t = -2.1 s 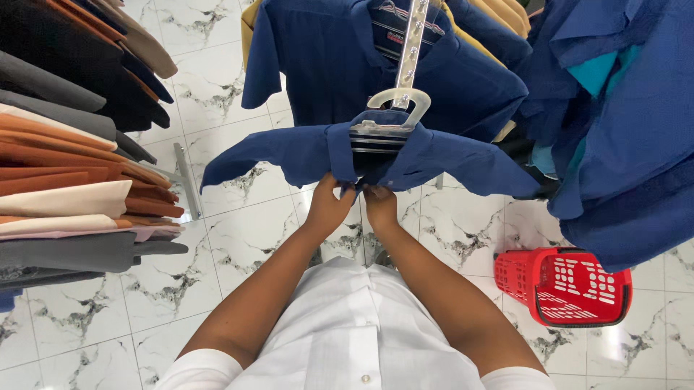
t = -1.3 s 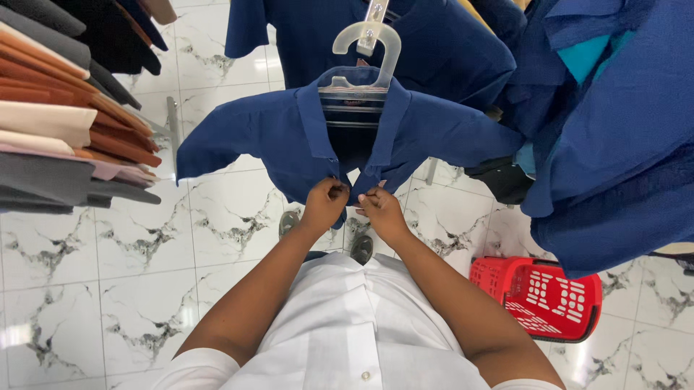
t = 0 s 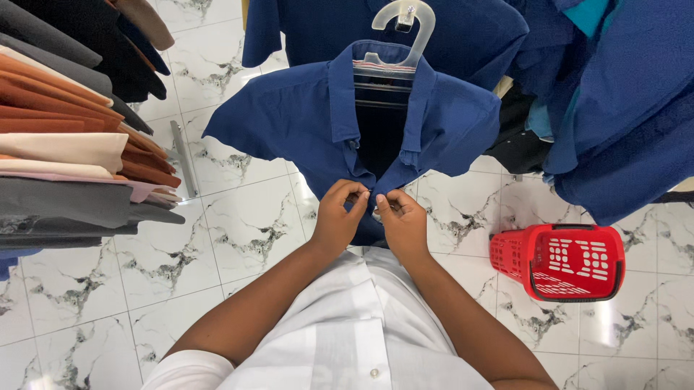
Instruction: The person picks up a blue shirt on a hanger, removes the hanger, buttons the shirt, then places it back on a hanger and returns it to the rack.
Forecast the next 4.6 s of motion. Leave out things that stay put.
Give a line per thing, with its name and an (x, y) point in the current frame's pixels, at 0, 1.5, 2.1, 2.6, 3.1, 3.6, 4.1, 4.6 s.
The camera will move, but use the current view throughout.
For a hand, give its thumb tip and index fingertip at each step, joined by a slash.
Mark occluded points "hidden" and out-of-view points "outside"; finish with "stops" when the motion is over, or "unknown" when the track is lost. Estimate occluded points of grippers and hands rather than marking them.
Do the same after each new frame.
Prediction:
left hand: (366, 191)/(368, 193) (361, 202)/(368, 205) (361, 207)/(365, 213) (350, 204)/(359, 212) (348, 206)/(357, 214) (359, 203)/(352, 199) (351, 198)/(358, 200) (347, 196)/(347, 213)
right hand: (383, 196)/(381, 202) (370, 214)/(370, 213) (372, 209)/(369, 210) (372, 207)/(369, 208) (381, 193)/(379, 195) (381, 189)/(372, 199) (382, 192)/(387, 187) (362, 207)/(362, 204)

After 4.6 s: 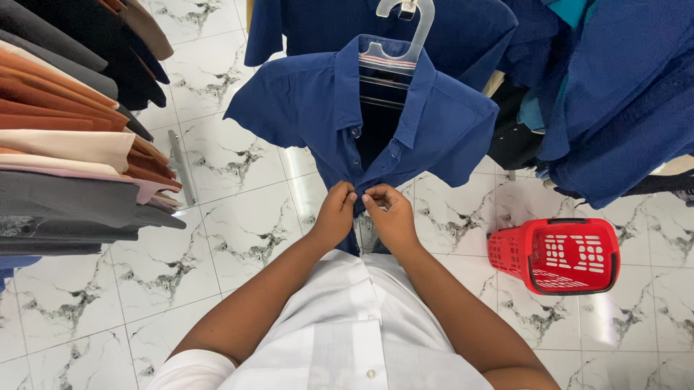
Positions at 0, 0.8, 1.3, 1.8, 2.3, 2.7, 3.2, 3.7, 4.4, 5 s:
blue short-sleeved button-up shirt on a clear hanger: (363, 138) (367, 136) (360, 132) (370, 133) (373, 138) (370, 136) (368, 139) (368, 141) (366, 131) (381, 113)
left hand: (352, 186)/(352, 202) (361, 191)/(363, 197) (365, 167)/(348, 166) (364, 172)/(356, 166) (373, 175)/(376, 176) (373, 175)/(375, 176) (375, 177)/(377, 175) (372, 174)/(378, 182) (378, 173)/(377, 179) (371, 120)/(366, 130)
right hand: (366, 196)/(366, 193) (386, 180)/(390, 177) (386, 180)/(384, 190) (385, 184)/(381, 192) (390, 178)/(385, 192) (389, 181)/(382, 188) (378, 183)/(378, 183) (384, 181)/(380, 182) (395, 146)/(392, 155) (407, 149)/(408, 153)

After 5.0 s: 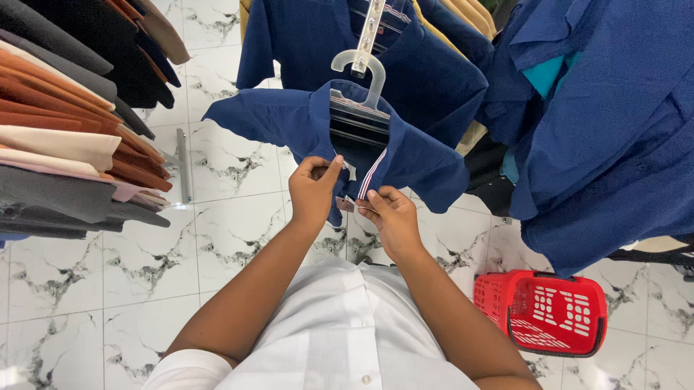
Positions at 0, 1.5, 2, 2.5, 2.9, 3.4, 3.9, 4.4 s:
blue short-sleeved button-up shirt on a clear hanger: (347, 154) (363, 151) (361, 149) (356, 152) (358, 156) (355, 154) (356, 151) (350, 142)
left hand: (337, 159)/(333, 167) (378, 170)/(379, 168) (381, 170)/(377, 161) (366, 167)/(366, 165) (365, 169)/(371, 173) (357, 164)/(363, 171) (314, 148)/(304, 138) (259, 139)/(258, 121)
right hand: (371, 191)/(371, 195) (387, 172)/(384, 176) (385, 172)/(380, 174) (377, 177)/(372, 172) (372, 173)/(370, 175) (371, 169)/(367, 174) (408, 138)/(421, 126) (448, 136)/(453, 145)

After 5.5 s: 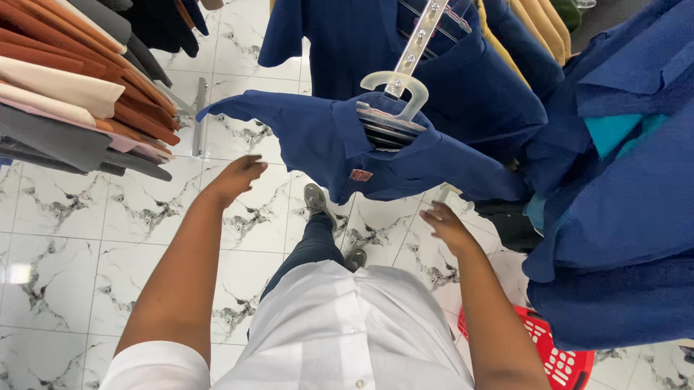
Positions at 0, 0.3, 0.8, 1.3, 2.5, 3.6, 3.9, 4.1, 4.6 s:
blue short-sleeved button-up shirt on a clear hanger: (360, 157) (361, 146) (371, 164) (373, 185) (331, 204) (320, 252) (323, 255) (324, 243) (303, 252)
left hand: (264, 163)/(255, 157) (274, 118)/(256, 97) (288, 101)/(287, 90) (297, 133)/(291, 126) (205, 212)/(212, 227) (186, 293)/(194, 300) (197, 320)/(198, 330) (198, 312)/(205, 325) (164, 294)/(172, 311)
right hand: (420, 209)/(437, 205) (425, 178)/(433, 170) (428, 196)/(431, 189) (434, 207)/(440, 203) (442, 271)/(425, 277) (374, 349)/(370, 359) (358, 367)/(361, 366) (359, 362)/(352, 368) (377, 363)/(368, 364)

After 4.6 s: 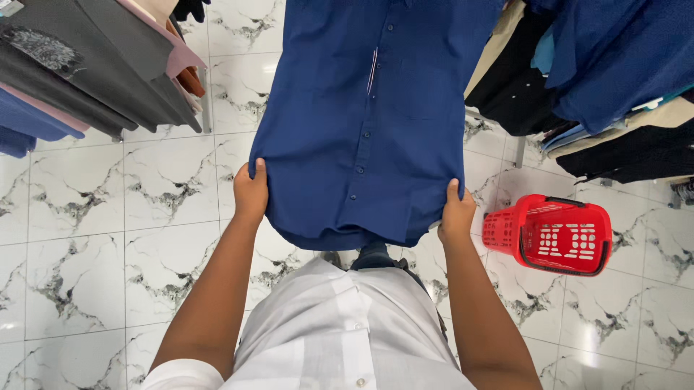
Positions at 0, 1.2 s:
left hand: (258, 157)/(267, 172) (249, 186)/(260, 193)
right hand: (454, 178)/(445, 187) (433, 197)/(432, 198)

